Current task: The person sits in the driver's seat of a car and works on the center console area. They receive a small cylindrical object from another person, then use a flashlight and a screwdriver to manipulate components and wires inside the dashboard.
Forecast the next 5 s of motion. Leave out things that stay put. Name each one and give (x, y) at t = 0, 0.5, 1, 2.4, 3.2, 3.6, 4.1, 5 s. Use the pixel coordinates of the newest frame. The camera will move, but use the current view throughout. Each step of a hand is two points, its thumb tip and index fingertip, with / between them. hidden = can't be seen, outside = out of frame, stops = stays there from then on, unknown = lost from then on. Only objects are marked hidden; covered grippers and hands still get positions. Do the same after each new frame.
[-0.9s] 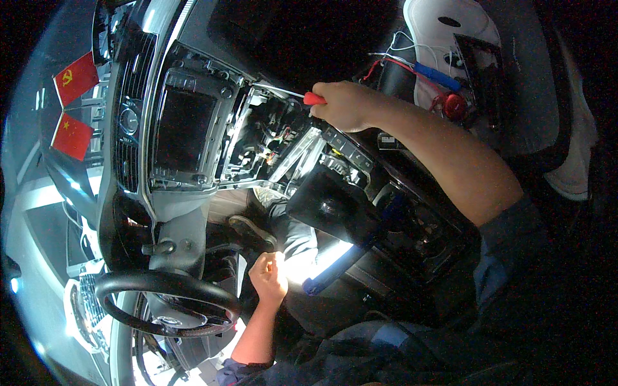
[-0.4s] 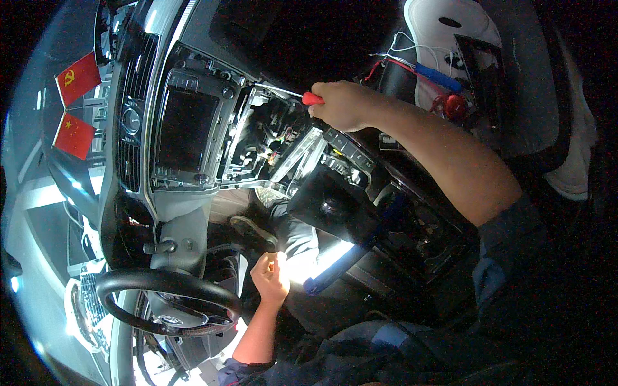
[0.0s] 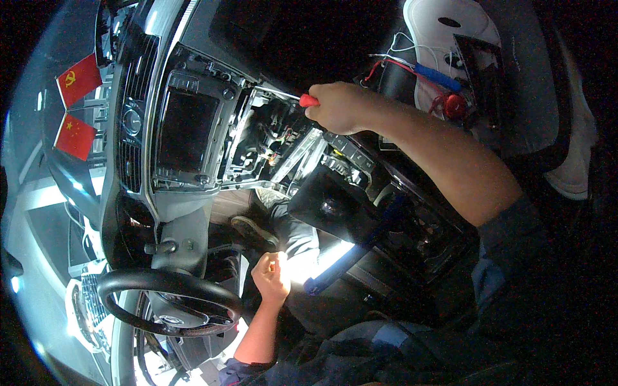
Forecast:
red-handled screwdriver: (304, 100) (301, 100) (291, 99) (289, 100) (298, 106) (290, 98) stops
left hand: (280, 255)/(282, 260) (281, 256)/(283, 258) (266, 185)/(267, 183) (264, 86)/(282, 91) (285, 84)/(299, 108) (166, 234)/(157, 236) (155, 257)/(151, 264) (154, 252)/(150, 261)
right hand: (307, 113)/(317, 106) (305, 111)/(317, 107) (301, 112)/(310, 95) (302, 108)/(301, 91) (295, 116)/(312, 110) (296, 103)/(312, 109) (296, 99)/(309, 107) (295, 109)/(304, 100)

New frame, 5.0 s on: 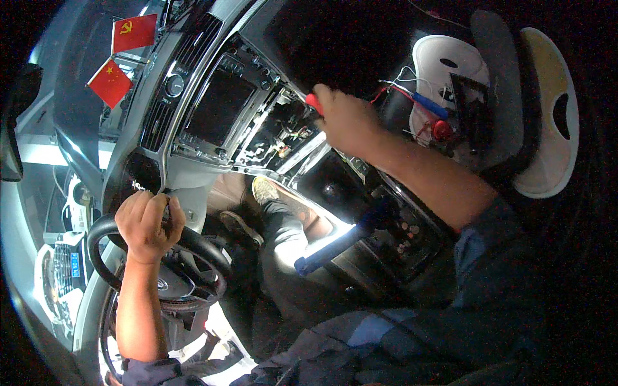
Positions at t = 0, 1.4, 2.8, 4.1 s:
red-handled screwdriver: (310, 99) (313, 110) (327, 116) (328, 116)
left hand: (170, 197)/(165, 203) (279, 149)/(280, 147) (281, 111)/(287, 113) (282, 106)/(286, 112)
right hand: (316, 110)/(323, 104) (312, 114)/(329, 121) (331, 113)/(345, 126) (332, 114)/(346, 124)

